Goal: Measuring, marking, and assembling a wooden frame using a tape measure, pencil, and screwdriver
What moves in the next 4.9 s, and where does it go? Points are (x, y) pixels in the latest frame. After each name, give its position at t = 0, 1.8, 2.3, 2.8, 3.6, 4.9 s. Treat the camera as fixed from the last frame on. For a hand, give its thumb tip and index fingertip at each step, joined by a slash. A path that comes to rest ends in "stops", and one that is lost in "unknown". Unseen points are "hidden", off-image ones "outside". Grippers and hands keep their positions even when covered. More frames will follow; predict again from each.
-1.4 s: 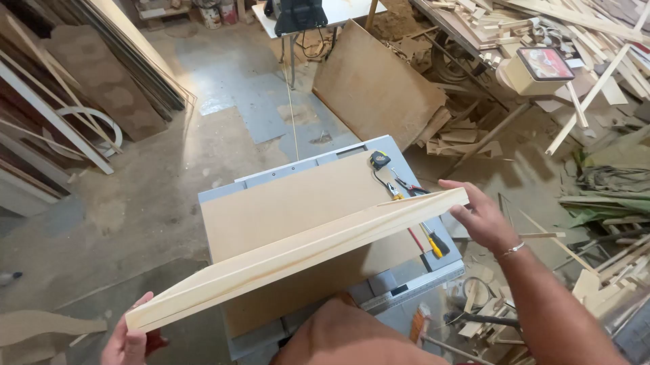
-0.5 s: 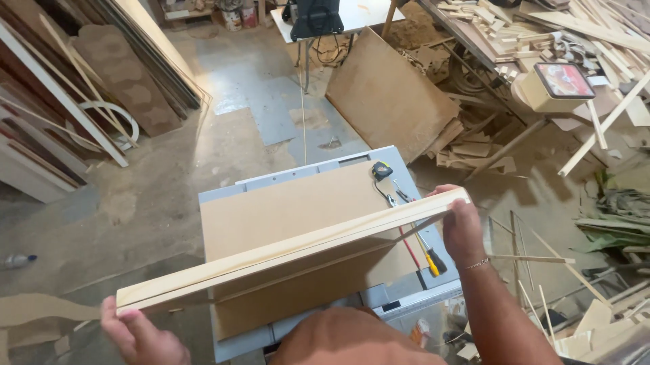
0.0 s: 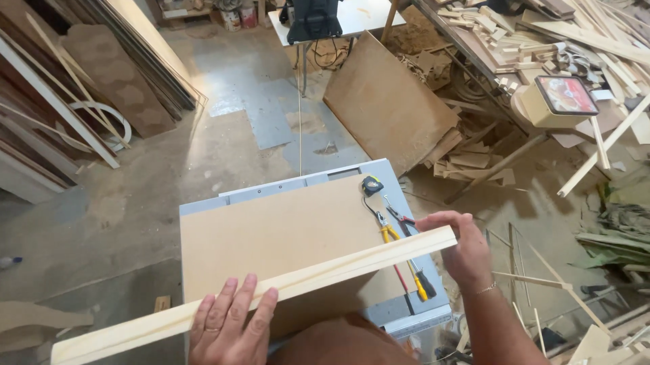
wooden frame with panel: (269, 291) hidden hidden hidden (303, 285) (278, 286)
black and yellow tape measure: (372, 185) (372, 185) (372, 185) (372, 185) (356, 192) (358, 219)
red pencil: (402, 283) hidden hidden hidden (356, 191) (374, 230)
right hand: (443, 219)/(426, 222) (420, 257)/(421, 258) (400, 258)/(398, 254) (411, 240)/(406, 233) (361, 207)/(351, 186) (369, 227)/(362, 182)

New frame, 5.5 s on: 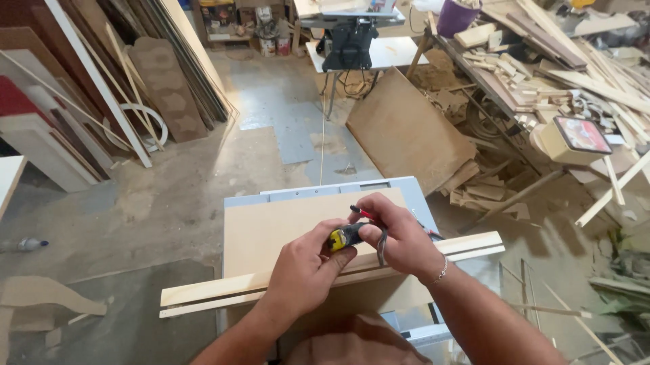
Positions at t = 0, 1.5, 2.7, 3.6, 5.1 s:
wooden frame with panel: (350, 270) (341, 280) (344, 258) (332, 262) (325, 261)
black and yellow tape measure: (345, 237) (319, 245) (314, 247) (287, 258) (280, 269)
red pencil: (366, 214) (376, 204) (496, 219) hidden hidden
left hand: (351, 250)/(351, 225) (340, 254)/(332, 227) (329, 245)/(328, 231) (297, 267)/(297, 266) (273, 278)/(282, 284)
right hand: (361, 224)/(358, 215) (363, 221)/(369, 224) (488, 230)/(493, 231) (483, 236)/(484, 231) (481, 237)/(480, 229)

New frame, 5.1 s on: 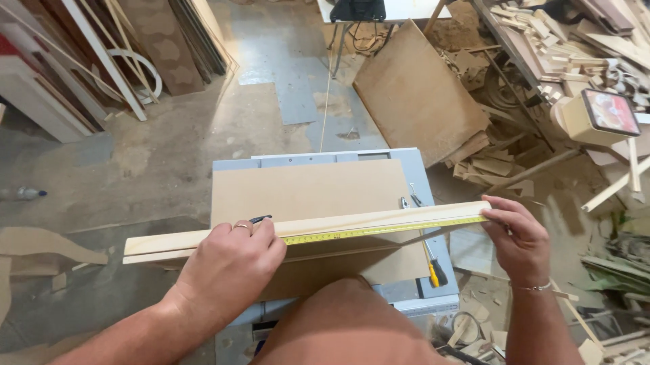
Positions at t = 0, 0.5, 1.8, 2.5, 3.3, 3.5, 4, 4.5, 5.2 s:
red pencil: hidden (515, 222) hidden (393, 210) (372, 198) stops
left hand: (250, 253)/(260, 260) (258, 253)/(265, 256) (257, 256)/(265, 258) (266, 250)/(272, 250) (270, 247)/(273, 248) (270, 246)/(272, 249) (268, 242)/(270, 247) (266, 244)/(272, 241) (266, 245)/(271, 241)
right hand: (483, 220)/(483, 213) (491, 223)/(493, 221) (500, 224)/(496, 211) (365, 219)/(358, 222) (347, 212)/(350, 224) stops

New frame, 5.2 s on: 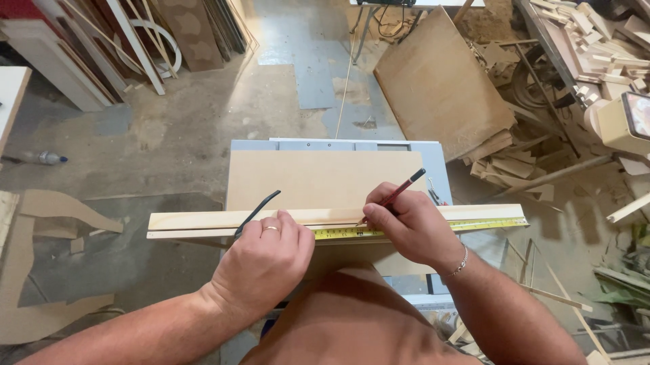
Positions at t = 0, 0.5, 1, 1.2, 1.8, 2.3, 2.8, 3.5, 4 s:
red pencil: (395, 194) (412, 196) (410, 220) (407, 221) (407, 223) (406, 222) (405, 221) (406, 220) (412, 228)
right hand: (369, 206)/(369, 222) (387, 201)/(376, 205) (372, 224)/(372, 226) (370, 225)/(369, 226) (369, 225)/(368, 228) (369, 225)/(369, 228) (369, 224)/(369, 228) (369, 226)/(370, 230) (382, 223)/(379, 206)

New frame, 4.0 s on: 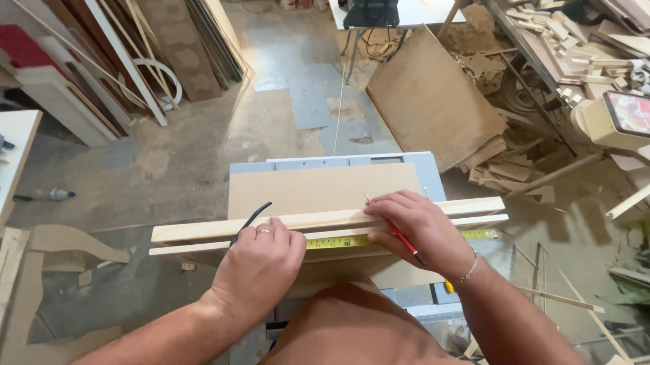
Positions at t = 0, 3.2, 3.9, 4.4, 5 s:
wooden frame with panel: (327, 227) (302, 225) (396, 246) (302, 278) (331, 255)
red pencil: (399, 233) (407, 191) outside (454, 241) (450, 244)
black and orange screwdriver: hidden (460, 278) (460, 278) (460, 278) (458, 264)
left hand: (274, 246)/(282, 238) (72, 304)/(55, 292) (322, 244)/(309, 211) (186, 230)/(183, 234) (261, 255)/(243, 237)
right hand: (370, 230)/(366, 214) (376, 177)/(376, 184) (637, 248)/(630, 242) (464, 247)/(464, 252) (459, 268)/(468, 272)

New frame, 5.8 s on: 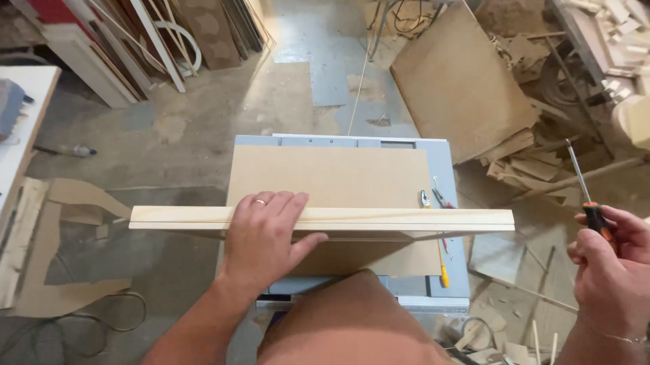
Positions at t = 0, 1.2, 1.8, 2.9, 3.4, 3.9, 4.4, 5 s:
wooden frame with panel: (323, 223) (310, 219) (309, 220) stops
black and orange screwdriver: (591, 208) (371, 197) (369, 198) (368, 200) (366, 202) (365, 203) (366, 204) (364, 228)
left hand: (326, 238)/(305, 196) (331, 228)/(303, 195) (327, 231)/(301, 197) (328, 232)/(299, 201) (329, 233)/(299, 202) (329, 231)/(296, 204) (330, 232)/(296, 205) (330, 234)/(292, 212)
right hand: (581, 232)/(596, 214) (367, 195)/(373, 171) (367, 192)/(371, 172) (364, 197)/(368, 176) (362, 198)/(366, 178) (360, 197)/(367, 177) (361, 201)/(367, 178) (347, 226)/(360, 210)

